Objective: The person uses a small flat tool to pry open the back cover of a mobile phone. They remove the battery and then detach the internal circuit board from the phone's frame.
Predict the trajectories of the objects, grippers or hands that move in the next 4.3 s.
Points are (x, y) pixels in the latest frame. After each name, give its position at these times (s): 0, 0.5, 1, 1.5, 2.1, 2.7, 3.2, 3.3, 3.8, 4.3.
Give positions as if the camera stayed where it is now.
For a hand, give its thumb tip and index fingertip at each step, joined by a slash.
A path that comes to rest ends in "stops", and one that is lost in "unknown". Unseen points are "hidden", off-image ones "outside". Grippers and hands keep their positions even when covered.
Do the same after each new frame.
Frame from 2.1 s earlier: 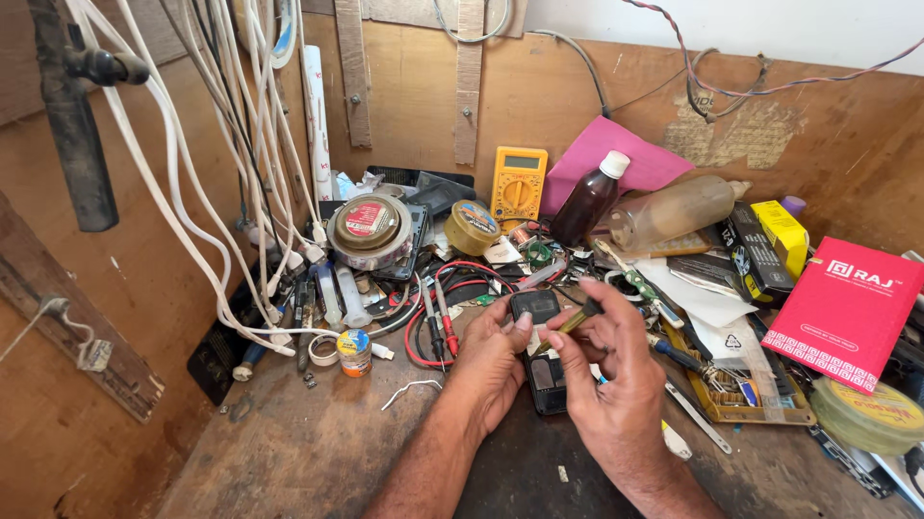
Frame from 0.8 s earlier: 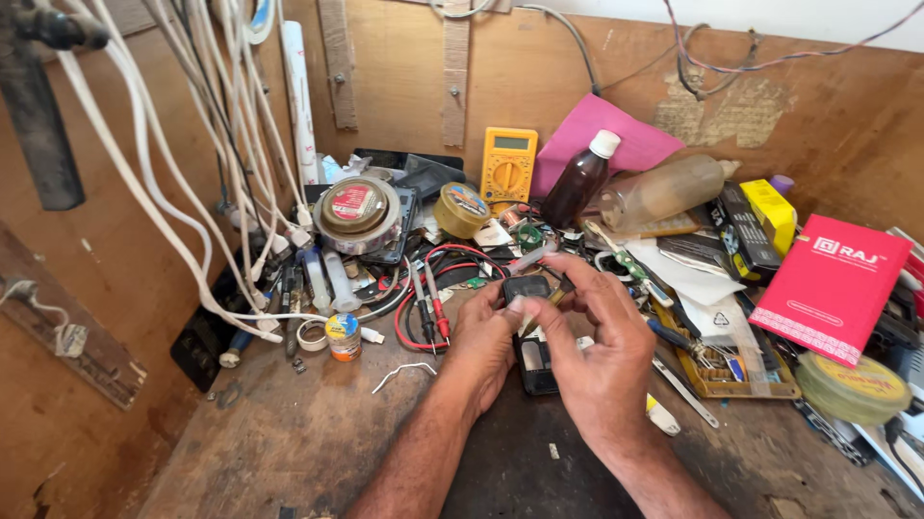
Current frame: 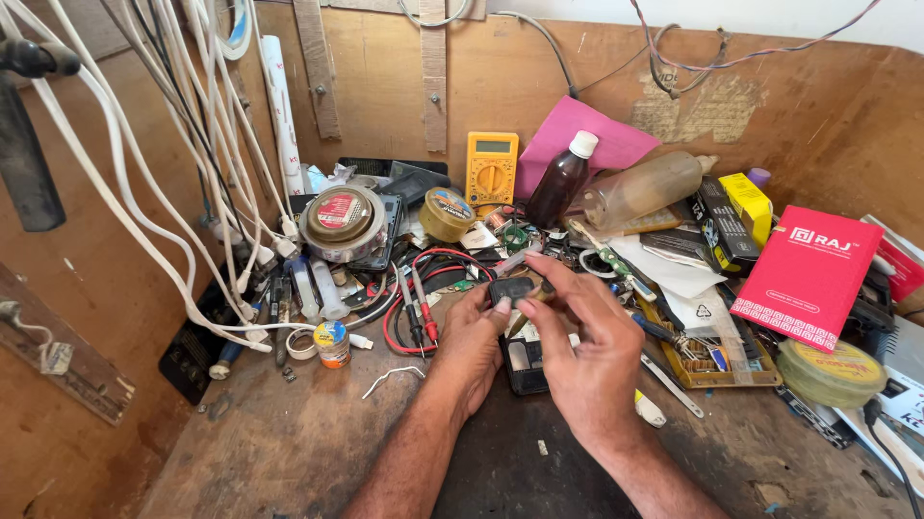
black mobile phone: (521, 340) (522, 339) (524, 328) (525, 329) (527, 329) (525, 330) (504, 314) (502, 309) stops
yellow-green screwdriver with black cap: (528, 307) (537, 296) (616, 292) (581, 299) (579, 294) (576, 297) (606, 300) (598, 301) (557, 323) (548, 326)
left hand: (510, 297)/(520, 278) (511, 299)/(517, 279) (533, 319)/(517, 282) (532, 328)/(527, 291) (532, 331)/(532, 298) (529, 329)/(525, 298) (508, 300)/(502, 274) (513, 324)/(495, 277) (511, 331)/(497, 271) (508, 335)/(492, 277)
right hand: (527, 306)/(532, 257) (531, 307)/(553, 251) (600, 300)/(655, 246) (568, 310)/(608, 253) (570, 294)/(598, 241) (553, 311)/(595, 245) (596, 308)/(646, 249) (586, 311)/(633, 253) (541, 343)/(570, 282) (532, 349)/(553, 281)

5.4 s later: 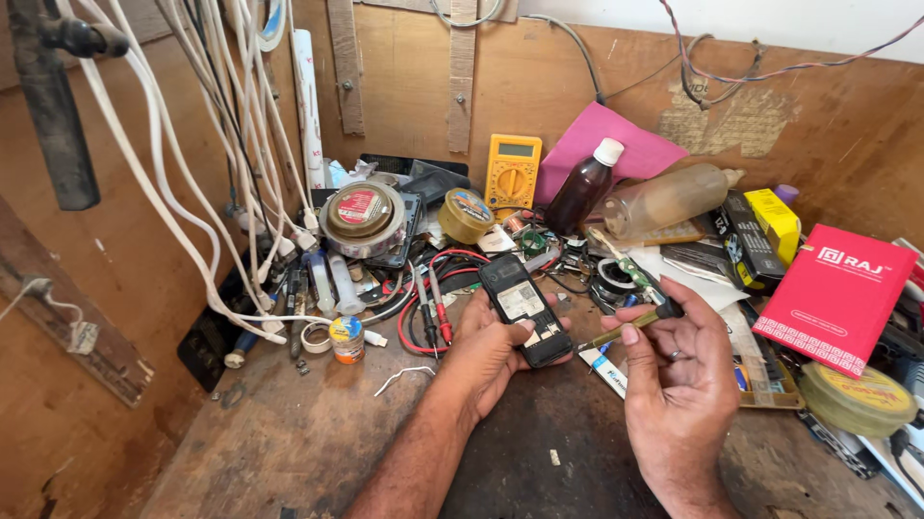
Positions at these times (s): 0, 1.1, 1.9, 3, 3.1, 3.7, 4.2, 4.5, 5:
black mobile phone: (525, 310) (528, 312) (531, 315) (539, 320) stops
yellow-green screwdriver with black cap: (631, 326) (623, 324) (654, 285) (692, 327) stops
flat white pry tool with yellow band: (611, 376) (611, 376) (611, 376) (618, 326) (614, 333) (599, 341) (596, 337) (597, 343) (592, 336)
right hand: (630, 326)/(668, 277) (596, 332)/(625, 286) (650, 299)/(654, 281) (605, 339)/(606, 315) (592, 338)/(598, 315) (585, 338)/(586, 321) (594, 349)/(595, 330) (588, 346)/(588, 325) (586, 338)/(589, 330)

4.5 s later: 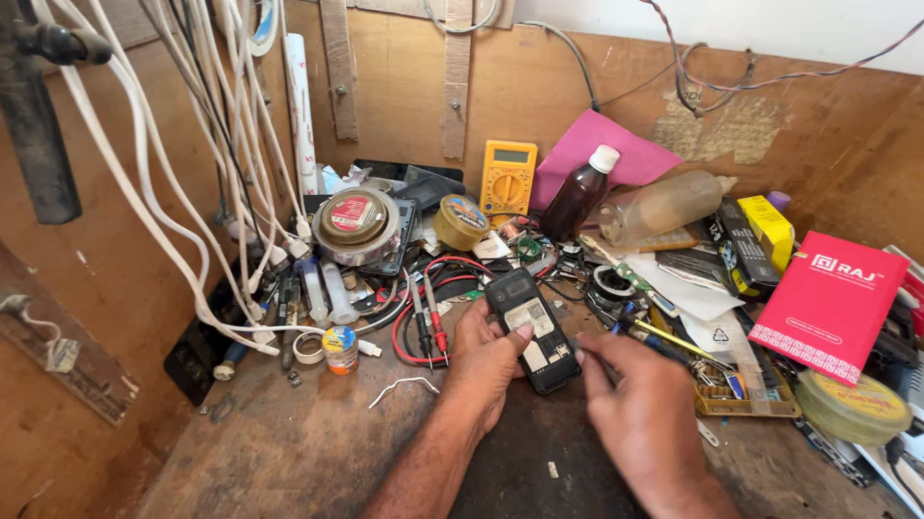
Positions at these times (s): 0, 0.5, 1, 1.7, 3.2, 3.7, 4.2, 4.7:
flat white pry tool with yellow band: (595, 360) (587, 351) (589, 347) (596, 362) (603, 364) (586, 350) (605, 379) (592, 353)
left hand: (529, 327)/(519, 300) (527, 327)/(519, 300) (529, 328)/(521, 300) (535, 329)/(526, 299) (542, 337)/(519, 278) (541, 340)/(508, 276) (539, 340)/(510, 279) (529, 327)/(512, 299)
right hand: (583, 355)/(582, 335) (581, 348)/(583, 338) (571, 337)/(577, 318) (577, 335)/(574, 331) (578, 326)/(576, 323) (580, 348)/(581, 336) (577, 346)/(576, 346) (591, 354)/(588, 346)

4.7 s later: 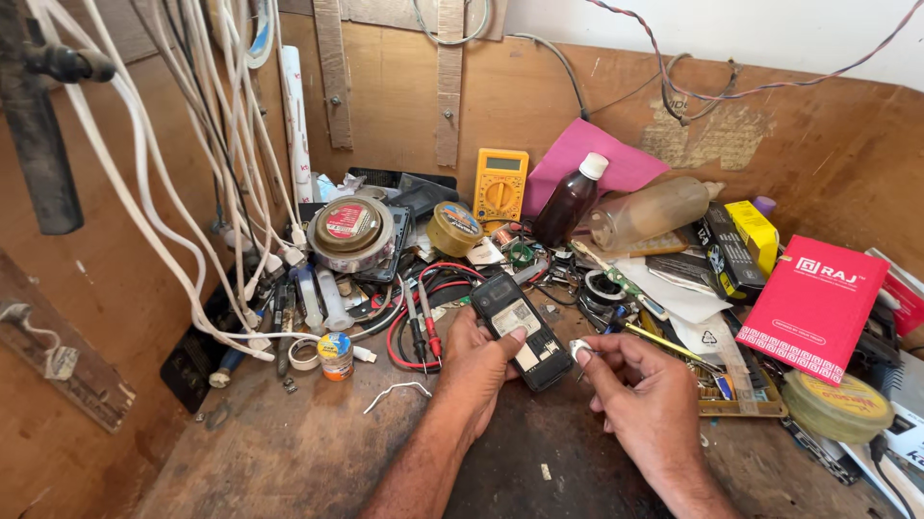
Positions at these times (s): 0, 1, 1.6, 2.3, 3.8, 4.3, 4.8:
black mobile phone: (523, 330) (518, 327) (516, 329) (518, 327) (513, 320) stops
flat white pry tool with yellow band: (582, 355) (600, 373) (572, 355) (593, 371) (597, 412) (583, 365) (575, 355)

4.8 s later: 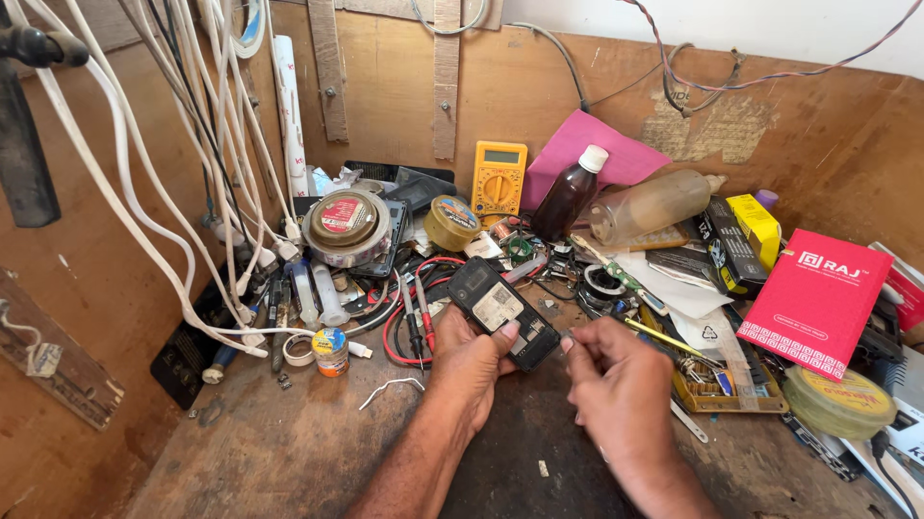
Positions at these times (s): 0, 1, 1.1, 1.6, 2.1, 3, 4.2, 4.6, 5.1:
black mobile phone: (502, 313) (533, 336) (532, 337) (533, 337) (535, 340) (536, 348) (555, 304) (516, 310) (520, 325)
flat white pry tool with yellow band: (572, 349) (567, 311) (564, 309) (554, 296) (549, 294) (579, 343) (630, 375) (615, 389) (581, 343)
left hand: (516, 324)/(504, 295) (532, 331)/(509, 278) (534, 332)/(511, 277) (534, 335)/(515, 275) (533, 337)/(514, 278) (534, 344)/(520, 287) (515, 297)/(514, 283) (510, 308)/(504, 289) (524, 331)/(502, 290)
right hand: (566, 343)/(566, 345) (566, 307)/(562, 298) (562, 304)/(560, 295) (553, 297)/(554, 284) (548, 293)/(547, 287) (549, 298)/(548, 299) (609, 331)/(606, 338) (609, 335)/(588, 343) (577, 345)/(579, 325)

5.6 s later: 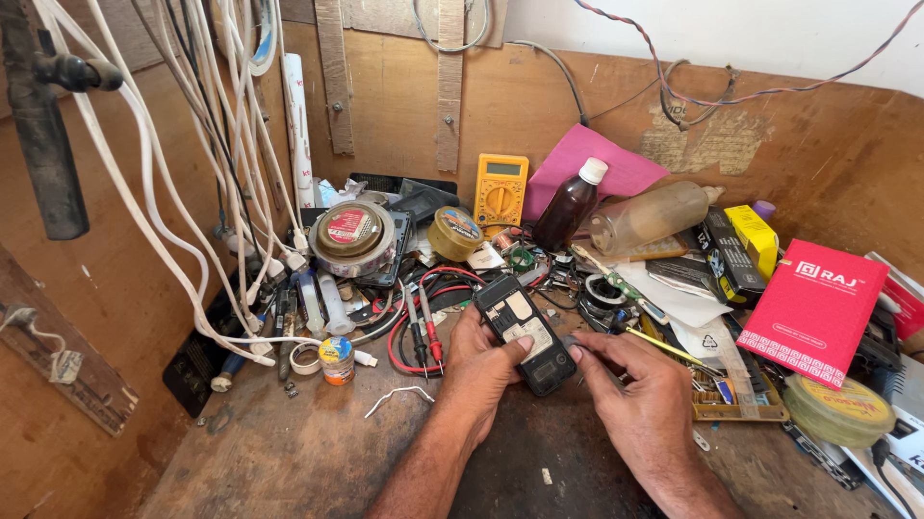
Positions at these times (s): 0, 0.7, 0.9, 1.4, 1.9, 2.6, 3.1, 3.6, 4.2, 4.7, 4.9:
black mobile phone: (524, 334) (525, 335) (525, 340) (529, 342) (530, 342) (532, 343) (532, 347) (528, 345) (536, 350) (529, 343) (528, 342)
flat white pry tool with yellow band: (602, 368) (583, 362) (604, 387) (566, 332) (552, 310) (577, 342) (574, 332) (552, 310) (585, 348) (574, 352) (566, 340)
left hand: (528, 341)/(509, 302) (528, 340)/(509, 300) (530, 344)/(512, 299) (533, 348)/(500, 280) (533, 348)/(506, 282) (535, 347)/(509, 287) (535, 349)/(508, 286) (534, 349)/(509, 286) (538, 354)/(515, 289) (529, 345)/(504, 285) (529, 345)/(503, 284)
right hand: (577, 356)/(578, 334) (570, 341)/(572, 343) (577, 357)/(572, 354) (570, 338)/(570, 323) (553, 313)/(552, 300) (547, 306)/(550, 305) (563, 308)/(564, 305) (553, 313)/(555, 300) (557, 312)/(555, 312) (568, 337)/(567, 333) (564, 336)/(566, 324)

